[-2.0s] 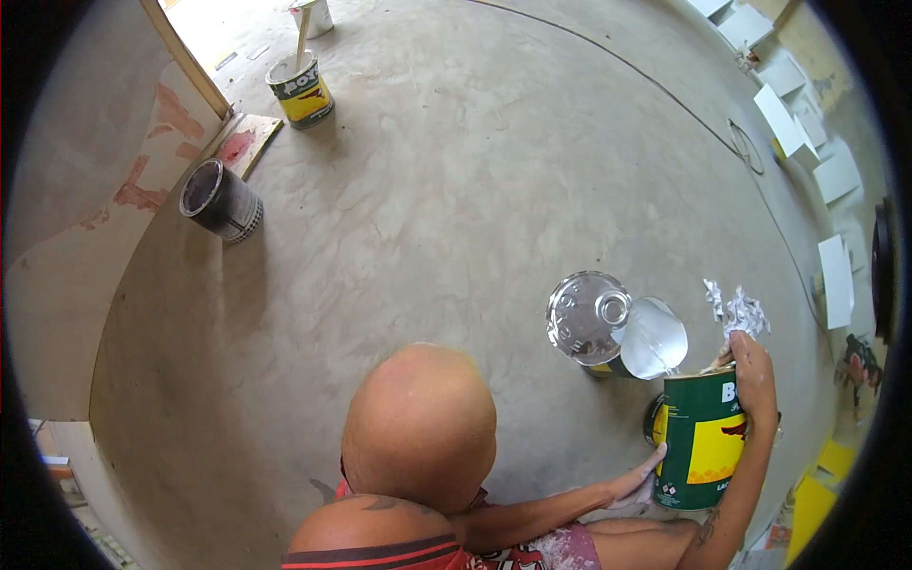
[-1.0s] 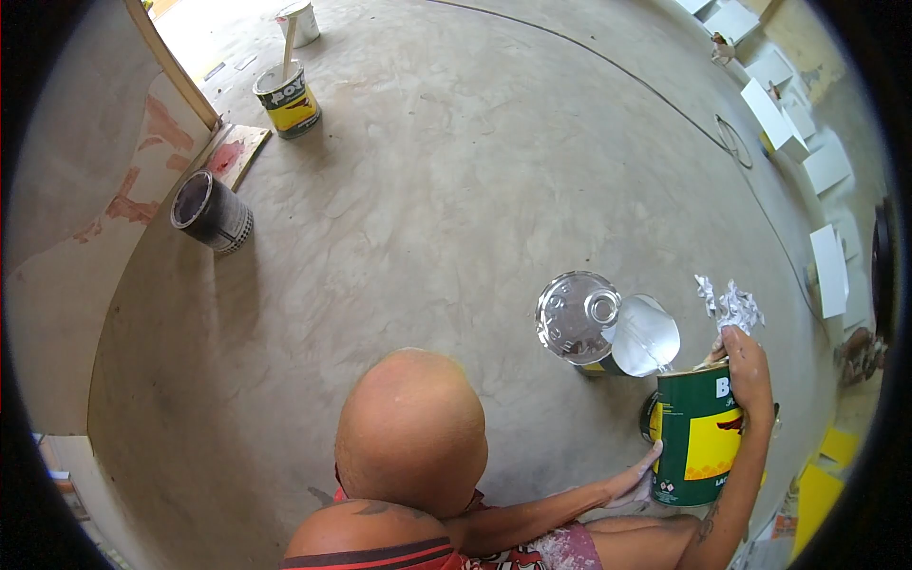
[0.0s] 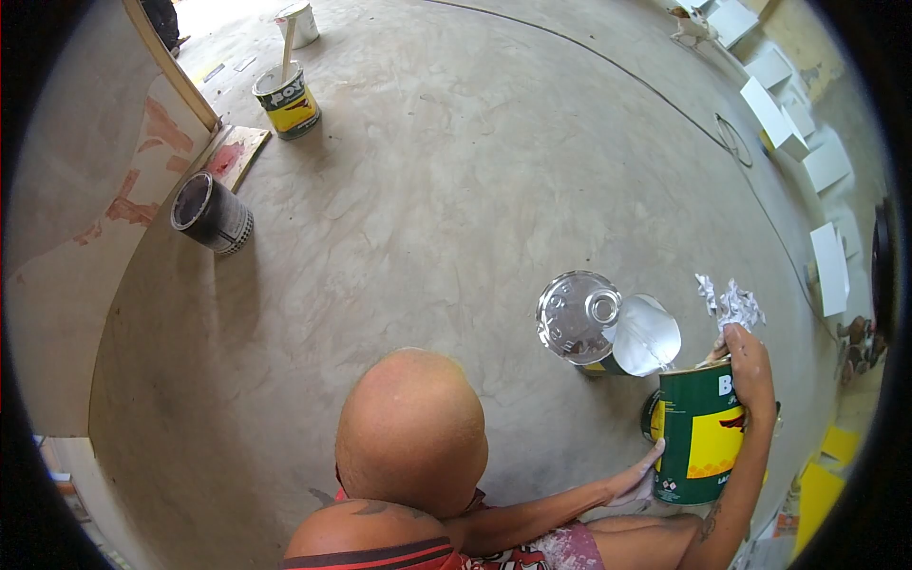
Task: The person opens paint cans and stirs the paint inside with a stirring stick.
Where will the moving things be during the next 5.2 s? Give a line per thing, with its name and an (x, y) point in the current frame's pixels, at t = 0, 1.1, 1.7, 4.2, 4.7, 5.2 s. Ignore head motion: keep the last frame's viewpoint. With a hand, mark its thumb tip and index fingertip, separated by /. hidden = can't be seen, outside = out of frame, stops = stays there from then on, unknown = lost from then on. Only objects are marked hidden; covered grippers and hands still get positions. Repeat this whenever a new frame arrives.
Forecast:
right hand: (733, 326)/(726, 352) (730, 329)/(726, 346) (729, 328)/(723, 331) (732, 324)/(724, 340) (730, 323)/(722, 335) (729, 323)/(723, 332)

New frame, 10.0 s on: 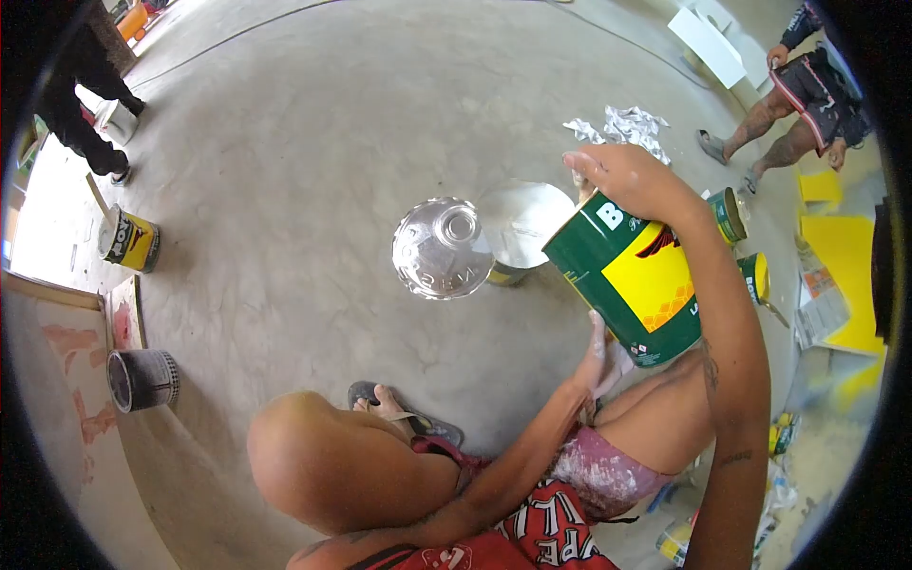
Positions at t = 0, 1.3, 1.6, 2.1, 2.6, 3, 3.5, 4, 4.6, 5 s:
green and yellow lacquer thinner can with gold top: (627, 278) (625, 277) (624, 277) (623, 279) (623, 279) (616, 288) (597, 302) (603, 339) (628, 337) (628, 337)
yellow and white stirring stick: hidden hidden hidden hidden hidden (655, 199) (655, 199) (655, 199) (686, 225) (679, 242)
left hand: (574, 305)/(618, 301) (567, 310)/(607, 307) (564, 310)/(603, 307) (560, 313)/(598, 310) (562, 314)/(598, 310) (560, 306)/(598, 305) (529, 300)/(560, 299) (526, 332)/(525, 332) (567, 323)/(561, 318) (541, 346)/(525, 323)
right hand: (575, 154)/(590, 176) (568, 156)/(587, 176) (566, 156)/(586, 177) (569, 154)/(583, 180) (569, 157)/(585, 177) (580, 174)/(599, 183) (602, 265)/(610, 238) (634, 342)/(642, 324) (693, 252)/(685, 235) (689, 236)/(684, 221)

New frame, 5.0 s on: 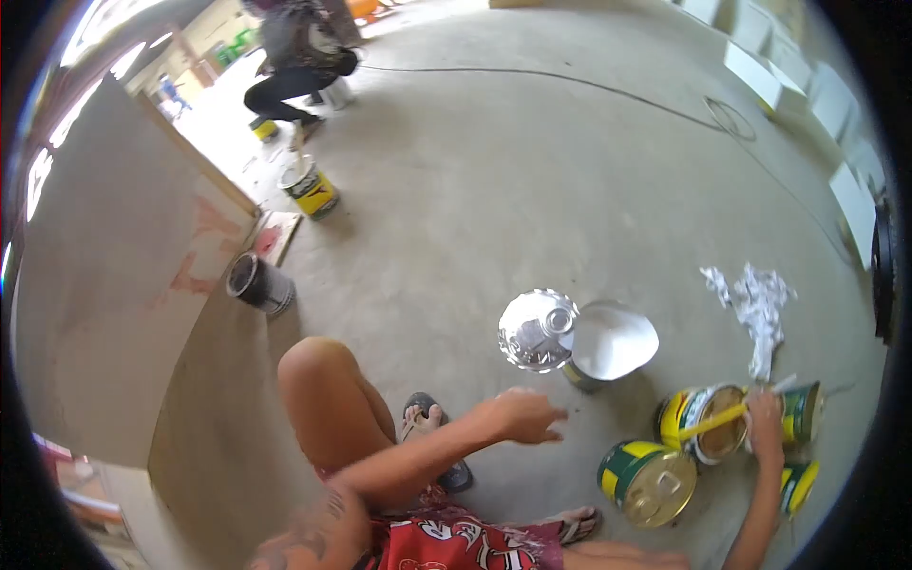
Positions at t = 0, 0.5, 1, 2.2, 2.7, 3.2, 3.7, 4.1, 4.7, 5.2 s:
yellow and white stirring stick: (727, 415) (824, 272) (757, 294) (650, 319) (626, 316) (642, 304) (650, 313) (652, 324) (652, 324) (583, 321)
left hand: (559, 437)/(562, 415) (235, 373)/(263, 404) (339, 451)/(355, 447) (337, 437)/(354, 432) (454, 454)/(472, 426) (497, 450)/(502, 424) (507, 450)/(516, 423) (509, 454)/(518, 426) (505, 451)/(510, 427) (484, 466)/(481, 461)
right hand: (750, 417)/(752, 400) (808, 310)/(820, 294) (724, 300)/(724, 288) (613, 335)/(616, 330) (611, 335)/(618, 330) (620, 337)/(626, 331) (619, 345)/(623, 341) (614, 338)/(616, 329) (621, 339)/(625, 334) (604, 344)/(607, 338)

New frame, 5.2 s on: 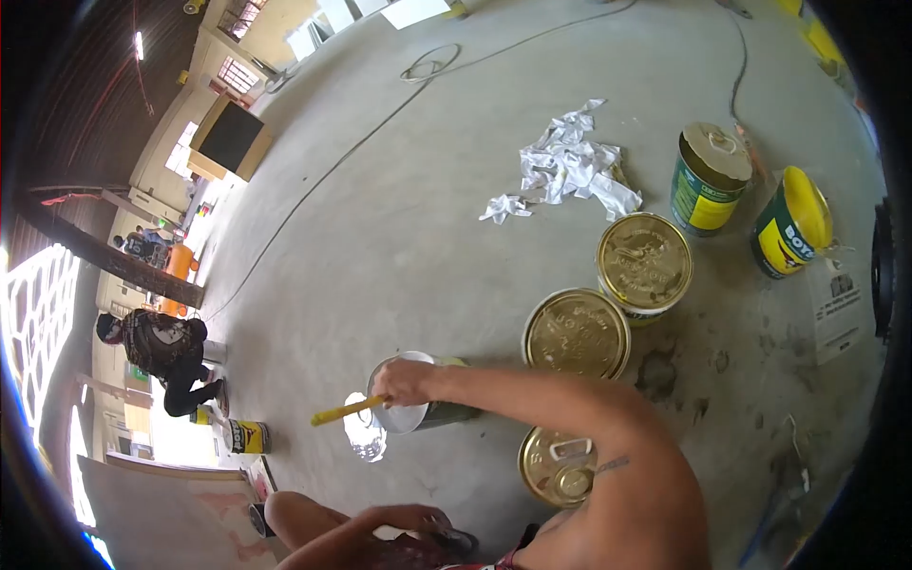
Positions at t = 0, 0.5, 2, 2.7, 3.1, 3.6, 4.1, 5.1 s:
yellow and white stirring stick: (356, 408) (338, 387) (369, 362) (371, 359) (370, 361) (372, 361) (372, 359) (379, 354)
left hand: (435, 533)/(443, 527) (447, 550)/(451, 541) (368, 546)/(373, 531) (364, 536)/(367, 518) stops
right hand: (387, 406)/(387, 398) (393, 387)/(392, 387) (377, 404)/(383, 395) (387, 397)/(390, 388) stops

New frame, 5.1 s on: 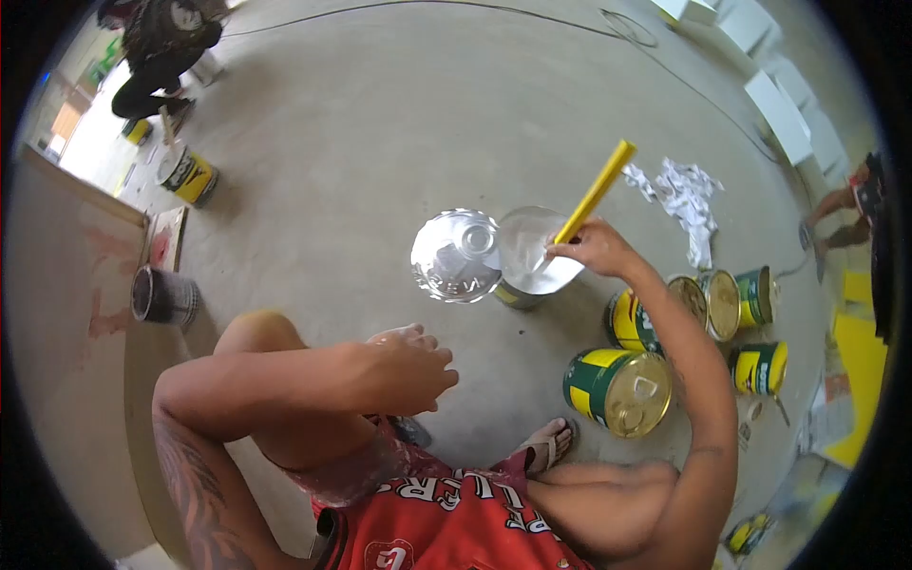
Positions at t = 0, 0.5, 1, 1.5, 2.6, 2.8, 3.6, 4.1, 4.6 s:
yellow and white stirring stick: (586, 208) (579, 202) (574, 202) (565, 205) (567, 202) (576, 227) (573, 200) (575, 220) (582, 218)

